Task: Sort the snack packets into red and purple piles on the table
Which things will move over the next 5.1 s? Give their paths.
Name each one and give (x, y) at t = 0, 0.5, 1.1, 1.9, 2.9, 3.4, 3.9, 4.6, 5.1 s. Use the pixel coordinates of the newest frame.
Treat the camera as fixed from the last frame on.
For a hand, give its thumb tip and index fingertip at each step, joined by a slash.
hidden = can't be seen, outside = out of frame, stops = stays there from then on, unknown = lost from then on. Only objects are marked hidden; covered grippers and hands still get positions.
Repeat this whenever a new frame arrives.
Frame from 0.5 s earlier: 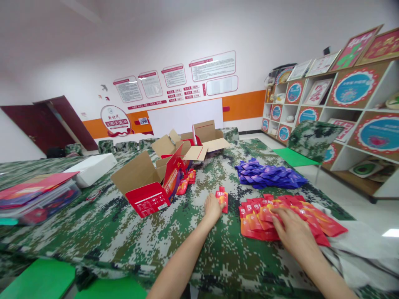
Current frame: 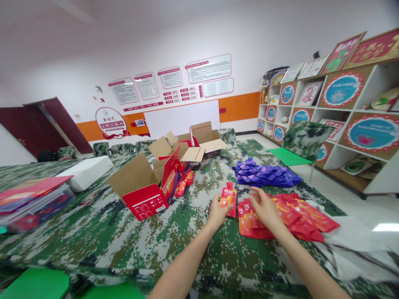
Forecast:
red snack packet: (228, 199) (241, 206) (246, 211) (250, 216) (250, 216) (250, 216) (250, 216) hidden hidden
red snack packet: (190, 177) (190, 177) (190, 177) (190, 177) (205, 186) (211, 191) (222, 195) (242, 204) (242, 206)
left hand: (233, 206)/(226, 200) (244, 214)/(243, 212) (249, 220)/(251, 219) (202, 187)/(203, 183) (213, 199)/(211, 194) (216, 194)/(208, 188) unknown
right hand: (251, 196)/(250, 189) (244, 187)/(242, 192) (249, 185)/(247, 194) (273, 192)/(276, 186) (265, 202)/(264, 199) (263, 205)/(262, 203) (254, 203)/(253, 197) (249, 186)/(246, 194) (246, 185)/(245, 193)

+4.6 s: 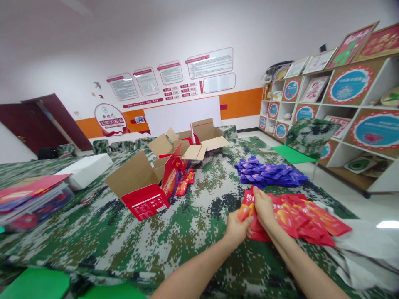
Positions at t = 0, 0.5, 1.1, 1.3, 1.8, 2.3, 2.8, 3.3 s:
red snack packet: (247, 206) (247, 208) (254, 214) (257, 216) (255, 218) stops
left hand: (256, 215)/(251, 217) (254, 217)/(256, 231) (260, 228)/(260, 239) (247, 216)/(247, 235) (237, 207)/(244, 224) (216, 192)/(220, 195) (194, 191)/(188, 184) (189, 192)/(186, 186)
right hand: (254, 187)/(251, 195) (251, 186)/(250, 194) (254, 186)/(254, 193) (254, 189)/(255, 194) (258, 194)/(256, 193) (259, 222)/(255, 222) (256, 238)/(254, 240) (256, 238)/(254, 239)

